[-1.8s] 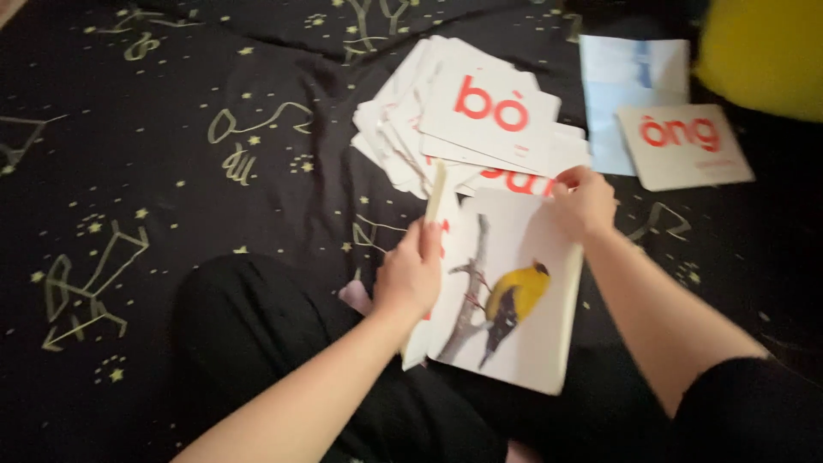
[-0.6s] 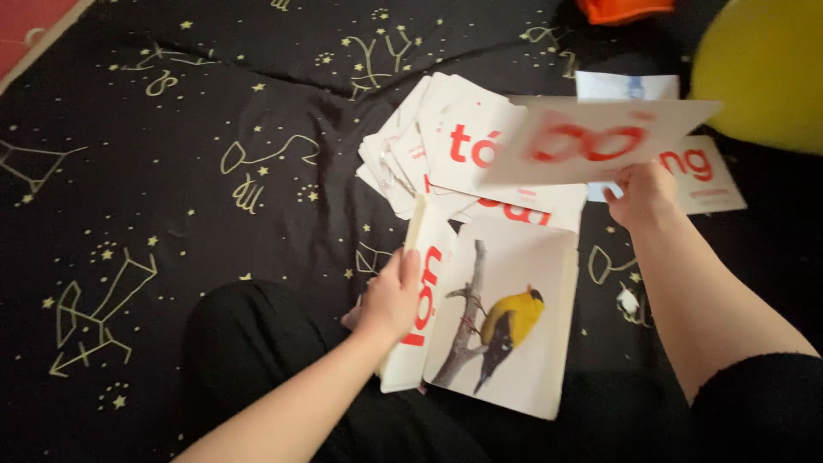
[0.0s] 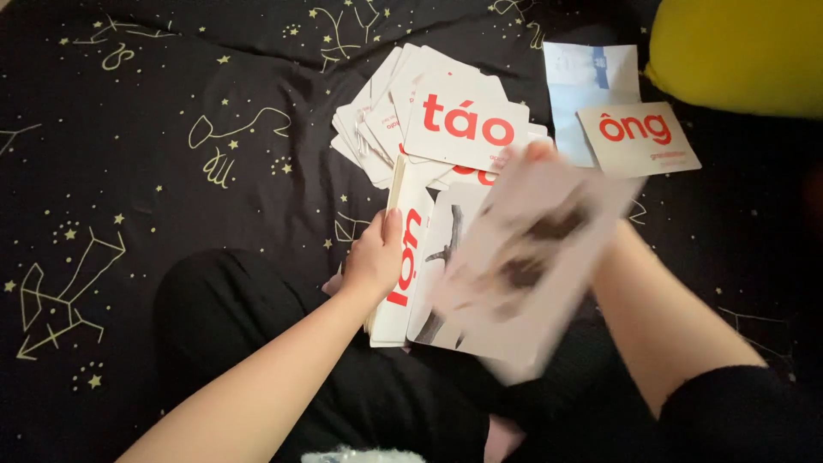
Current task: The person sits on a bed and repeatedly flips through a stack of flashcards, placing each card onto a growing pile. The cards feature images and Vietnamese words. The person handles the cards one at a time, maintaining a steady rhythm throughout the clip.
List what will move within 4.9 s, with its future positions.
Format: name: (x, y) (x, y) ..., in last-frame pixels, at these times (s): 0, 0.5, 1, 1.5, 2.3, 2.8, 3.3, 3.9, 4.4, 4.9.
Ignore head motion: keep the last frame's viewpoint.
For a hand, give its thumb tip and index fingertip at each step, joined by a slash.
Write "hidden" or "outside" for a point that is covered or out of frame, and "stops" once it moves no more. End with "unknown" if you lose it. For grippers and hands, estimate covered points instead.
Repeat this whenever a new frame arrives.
thick stack of flashcards: (431, 264) (443, 269) (454, 270) (431, 246) (410, 238) (398, 230) (407, 237) stops
cow flashcard reading bò: (538, 257) (478, 254) (475, 263) hidden hidden hidden hidden hidden hidden hidden
apple flashcard reading táo: (465, 125) (465, 125) (465, 125) (465, 125) (465, 125) (443, 58) (648, 112) (489, 214) (436, 202) (402, 202)
left hand: (399, 210)/(402, 212) (407, 211)/(407, 212) (407, 207)/(408, 208) (436, 198)/(421, 202) (437, 212)/(404, 208) (409, 196)/(386, 200) (415, 191)/(382, 195) (425, 202)/(397, 204) (441, 205)/(409, 201) (426, 206)/(402, 203)
right hand: (587, 131)/(559, 124) (580, 192)/(534, 214) (528, 260)/(545, 249) (435, 233)/(455, 212) (484, 179)/(507, 177) (485, 169)/(507, 166) (605, 165)/(605, 151) (493, 167)/(489, 159) (464, 210)/(468, 214) (467, 146)/(519, 126)

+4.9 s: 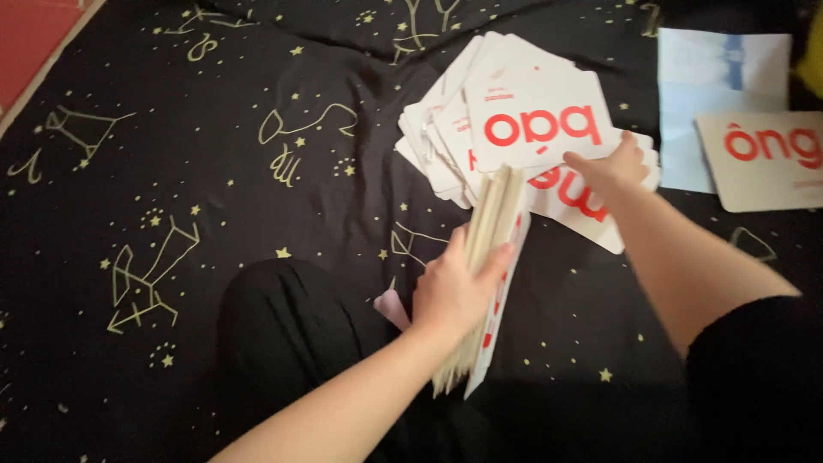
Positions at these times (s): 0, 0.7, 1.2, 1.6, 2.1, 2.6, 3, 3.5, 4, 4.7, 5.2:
thick stack of flashcards: (486, 277) (541, 297) (556, 304) (561, 314) (544, 317) (534, 306) (519, 305) (507, 310) (526, 311) (506, 301) (474, 283)
leopard flashcard reading báo: (540, 121) (540, 121) (565, 100) (763, 164) (695, 251) (544, 296) (548, 312) (548, 312) (548, 312) (534, 291) hidden
potato flashcard reading khoai tây: hidden hidden hidden (519, 132) (519, 132) (519, 132) (519, 132) (519, 132) (533, 120) (701, 272) (806, 277)
left hand: (508, 246)/(478, 231) (509, 245)/(505, 234) (499, 238)/(497, 234) (532, 248)/(520, 234) (506, 232)/(504, 237) (494, 229)/(487, 224) (484, 231)/(478, 226) (482, 239)/(483, 232) (488, 243)/(487, 233) (484, 233)/(477, 225) (505, 248)/(469, 248)
right hand: (556, 157)/(623, 137) (536, 156)/(601, 138) (621, 139)/(637, 129) (818, 241)/outside (755, 349)/(765, 305) (572, 370)/(601, 322) (587, 222)/(608, 209) (520, 187)/(536, 190) (557, 151)/(565, 147) (638, 288)/(615, 266) (705, 262)/(717, 244)

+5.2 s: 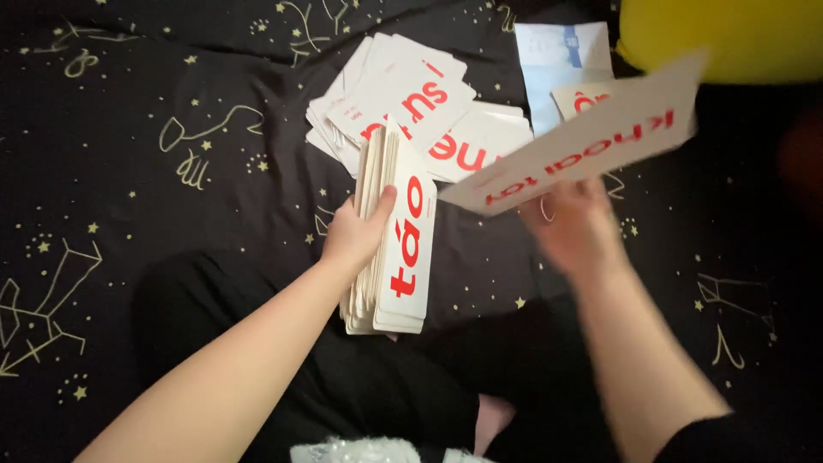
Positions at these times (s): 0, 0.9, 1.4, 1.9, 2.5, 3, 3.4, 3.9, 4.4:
thick stack of flashcards: (388, 231) (416, 230) (467, 239) (412, 229) (452, 242) (445, 233) (453, 230) (442, 230) (445, 234)
left hand: (405, 191)/(381, 206) (416, 179)/(402, 198) (470, 206)/(434, 201) (426, 196)/(396, 200) (432, 196)/(411, 196) (434, 190)/(411, 192) (453, 195)/(426, 190) (421, 190)/(408, 193) (415, 189)/(404, 193)
right hand: (554, 176)/(558, 161) (438, 203)/(457, 180) (486, 224)/(489, 223) (429, 220)/(425, 211) (514, 228)/(495, 236) (489, 219)/(481, 223) (465, 234)/(472, 229) (493, 237)/(490, 229) (503, 253)/(537, 228)

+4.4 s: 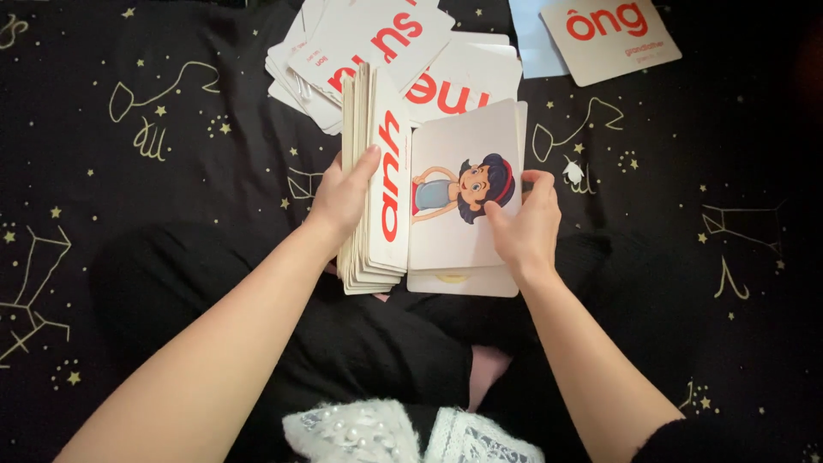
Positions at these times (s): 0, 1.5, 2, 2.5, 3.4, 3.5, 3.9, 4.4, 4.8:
thick stack of flashcards: (424, 193) (421, 193) (418, 203) (401, 202) (388, 191) (395, 195) (412, 197) (407, 208) (401, 225)
grandfather flashcard reading ông: (611, 36) (611, 43) (636, 86) (394, 187) hidden hidden hidden hidden hidden
left hand: (383, 145)/(375, 152) (399, 166)/(376, 159) (390, 159)/(371, 160) (377, 140)/(357, 155) (423, 161)/(377, 150) (430, 160)/(380, 141) (422, 102)/(381, 78) (423, 107)/(409, 114) (420, 120)/(404, 131)
right hand: (490, 208)/(525, 179) (588, 80)/(596, 81) (530, 125)/(535, 110) (442, 254)/(429, 228) (389, 211)/(418, 170) (397, 198)/(428, 151) (416, 66)/(433, 61) (418, 82)/(405, 106) (407, 108)/(403, 113)

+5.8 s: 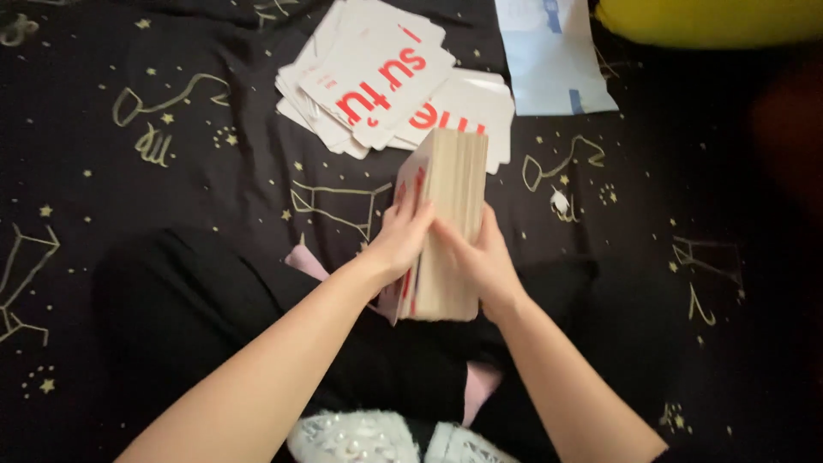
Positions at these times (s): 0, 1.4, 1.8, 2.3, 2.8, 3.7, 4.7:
thick stack of flashcards: (440, 225) (380, 211) (405, 221) (398, 237) (388, 231) (405, 240) (388, 257)
lion flashcard reading sư tử: (377, 81) (377, 81) (377, 81) (377, 81) (377, 81) (477, 11) (421, 237)
left hand: (437, 195)/(413, 177) (358, 159)/(376, 188) (359, 166)/(379, 201) (345, 173)/(356, 197) (341, 176)/(359, 196) (341, 182)/(356, 197) (352, 189)/(367, 206)
right hand: (431, 218)/(463, 194) (399, 197)/(426, 175) (472, 212)/(498, 191) (449, 138)/(471, 112) (421, 100)/(420, 119) (480, 76)/(486, 66) (456, 223)/(436, 220)

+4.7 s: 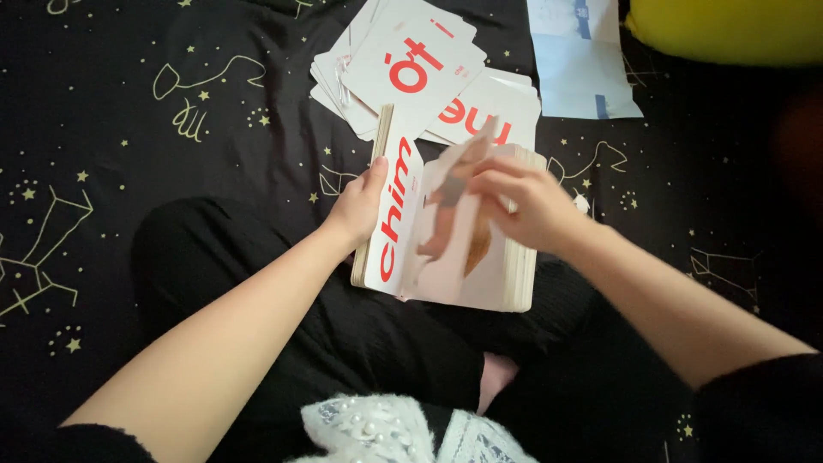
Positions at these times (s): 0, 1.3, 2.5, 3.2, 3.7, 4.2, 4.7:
thick stack of flashcards: (418, 225) (389, 198) (378, 189) (387, 190) (387, 195) (381, 196) (382, 192)
potato flashcard reading khoai tây: hidden (414, 208) (398, 190) (409, 191) (414, 199) (408, 263) (407, 269)
chili flashcard reading ớt: (415, 67) (415, 67) (415, 67) (464, 71) (539, 152) (423, 179) (414, 181)
left hand: (393, 153)/(400, 178) (408, 176)/(381, 184) (386, 161)/(375, 175) (395, 164)/(381, 178) (405, 170)/(385, 185) (407, 167)/(383, 181) (405, 164)/(377, 179)
right hand: (487, 195)/(469, 190) (426, 196)/(429, 193) (414, 141)/(440, 143) (497, 139)/(497, 137) (465, 229)/(460, 203) (452, 258)/(446, 247) (412, 198)/(431, 185)

